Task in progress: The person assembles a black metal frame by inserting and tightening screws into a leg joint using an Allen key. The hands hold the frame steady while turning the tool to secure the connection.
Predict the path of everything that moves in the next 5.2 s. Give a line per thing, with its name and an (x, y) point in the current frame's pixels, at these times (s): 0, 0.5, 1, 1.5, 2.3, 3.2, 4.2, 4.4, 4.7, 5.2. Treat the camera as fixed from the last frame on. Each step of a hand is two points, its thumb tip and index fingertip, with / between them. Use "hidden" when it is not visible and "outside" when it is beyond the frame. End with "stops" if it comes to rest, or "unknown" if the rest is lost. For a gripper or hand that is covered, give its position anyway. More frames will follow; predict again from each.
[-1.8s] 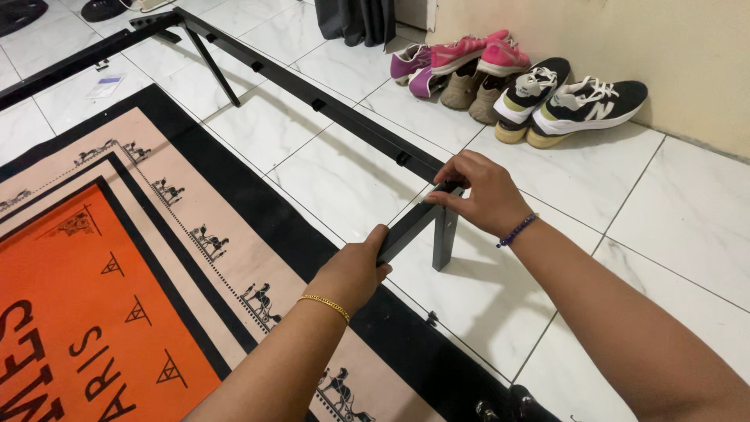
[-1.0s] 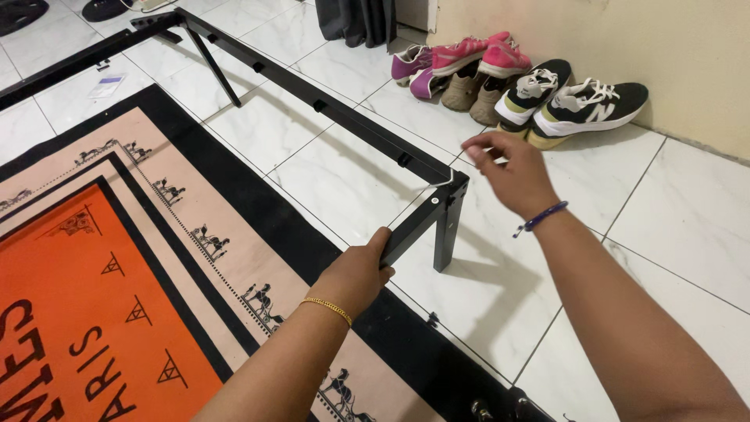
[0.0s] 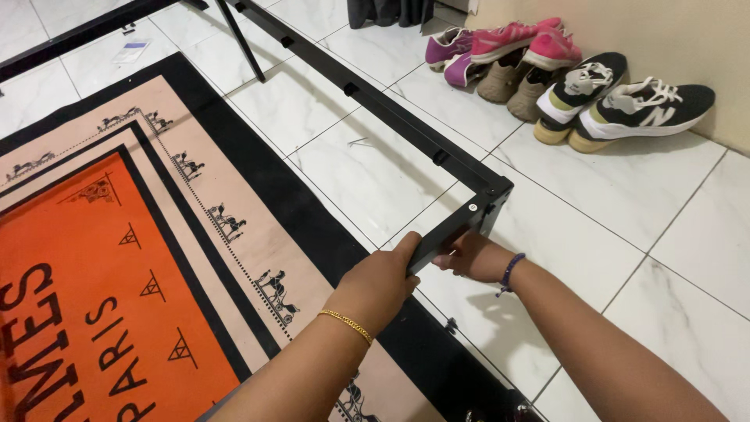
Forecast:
silver Allen key: (361, 142) (361, 142) (361, 142) (361, 142) (361, 142) hidden (559, 204) (543, 211) (523, 195) (527, 188)
black metal frame: (366, 94) (358, 95) (358, 102) (390, 106) (401, 133) (401, 133) (401, 133) (401, 133) (398, 95) (400, 76)
left hand: (413, 282)/(414, 251) (391, 285)/(410, 246) (418, 290)/(414, 254) (415, 347)/(403, 283) (368, 327)/(354, 296) (418, 358)/(404, 323) (428, 276)/(404, 274) (464, 309)/(424, 269) (456, 263)/(424, 280) (462, 251)/(427, 275)
right hand: (438, 266)/(446, 267) (441, 280)/(435, 277) (479, 212)/(481, 218) (458, 172)/(458, 165) (439, 227)/(453, 194) (497, 218)/(495, 219) (542, 196)/(523, 187) (529, 206)/(520, 195) (509, 194)/(501, 185) (511, 187)/(500, 181)

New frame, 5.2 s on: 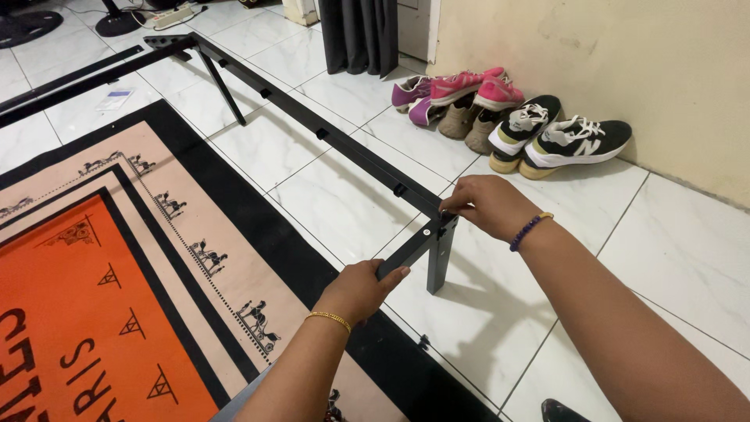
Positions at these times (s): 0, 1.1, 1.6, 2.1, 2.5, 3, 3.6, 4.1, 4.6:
right hand: (450, 214)/(442, 209) (449, 211)/(447, 210) (446, 212)/(445, 209) (448, 207)/(457, 206) (451, 209)/(449, 203) (450, 210)/(445, 212) (446, 210)/(457, 203) (442, 212)/(460, 208) (452, 208)/(453, 205)

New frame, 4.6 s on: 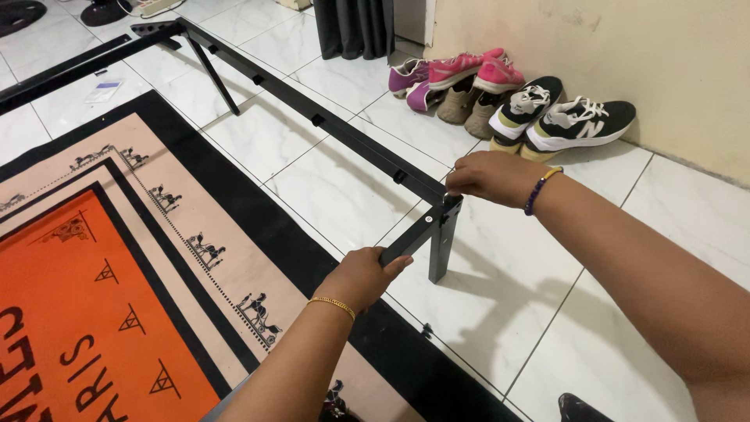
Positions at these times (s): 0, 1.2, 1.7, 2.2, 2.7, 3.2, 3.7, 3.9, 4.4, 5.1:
silver Allen key: (452, 195) (452, 234) (453, 233) (453, 229) stops
right hand: (454, 196)/(456, 192) (451, 230)/(445, 238) (449, 232)/(447, 241) (448, 230)/(443, 239) (450, 227)/(441, 233) (453, 218)/(439, 239) (447, 231)/(440, 231) (448, 237)/(442, 224) (446, 235)/(435, 230) (443, 234)/(436, 234)

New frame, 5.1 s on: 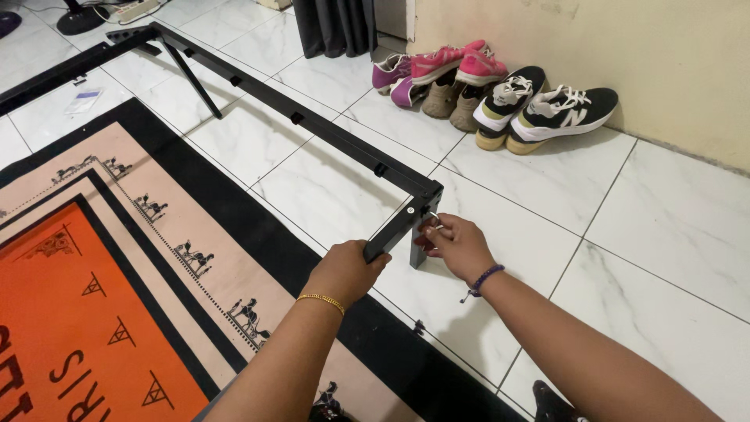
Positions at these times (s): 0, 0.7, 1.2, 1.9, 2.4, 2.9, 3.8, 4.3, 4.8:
silver Allen key: (436, 222) hidden hidden hidden hidden hidden (477, 199) (471, 195) (468, 196)
small black screw: (420, 326) (420, 326) (420, 326) (420, 326) (420, 326) (424, 321) (446, 193) (433, 193) (434, 194)
right hand: (428, 229)/(421, 229) (422, 174)/(417, 184) (413, 173)/(425, 195) (429, 187)/(413, 179) (427, 307)/(429, 308) (432, 331)/(418, 324) (445, 202)/(452, 197) (432, 194)/(442, 192) (433, 193)/(439, 196)

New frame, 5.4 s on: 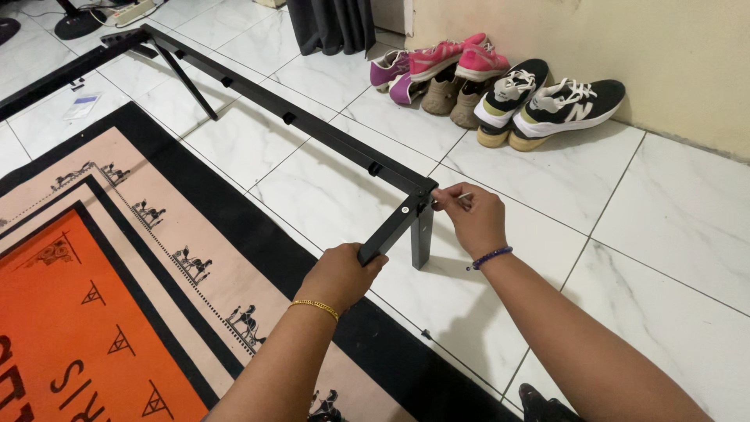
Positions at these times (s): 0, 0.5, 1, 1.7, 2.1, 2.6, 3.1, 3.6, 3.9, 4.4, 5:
silver Allen key: (465, 196) (465, 194) (482, 196) hidden hidden hidden (435, 229) (426, 233) (426, 236) (422, 232) (423, 231)
small black screw: (432, 195) (431, 198) (449, 198) (450, 277) (451, 323) stops
right hand: (433, 193)/(436, 197) (431, 202)/(442, 198) (446, 204)/(459, 199) (457, 327)/(461, 321) (456, 235)/(452, 239) (463, 216)/(444, 212) (436, 219)/(430, 219) (428, 221)/(423, 225) stops

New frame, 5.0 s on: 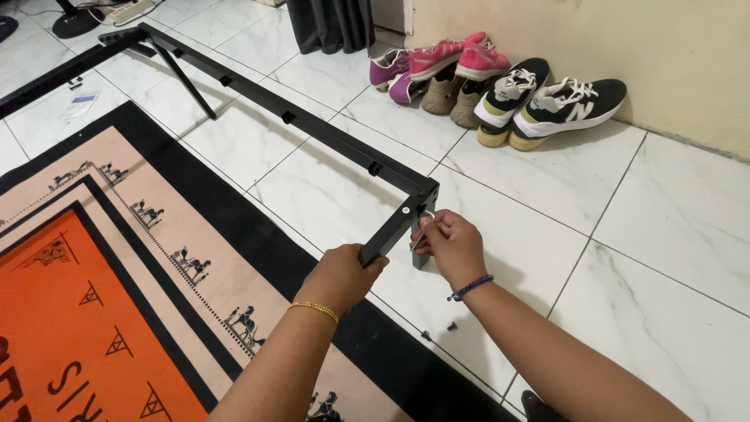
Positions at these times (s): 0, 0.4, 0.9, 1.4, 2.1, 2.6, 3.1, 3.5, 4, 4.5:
silver Allen key: (422, 232) (424, 227) (425, 227) (423, 226) (423, 230) (427, 225) (426, 226) (434, 214) (445, 206) (429, 215)
right hand: (424, 218)/(420, 228) (417, 224)/(411, 226) (416, 227)/(410, 233) (420, 221)/(408, 230) (430, 210)/(415, 225) (417, 228)/(412, 228) (409, 235)/(415, 232) (431, 234)/(436, 206) (455, 195)/(452, 186) (414, 245)/(413, 231)

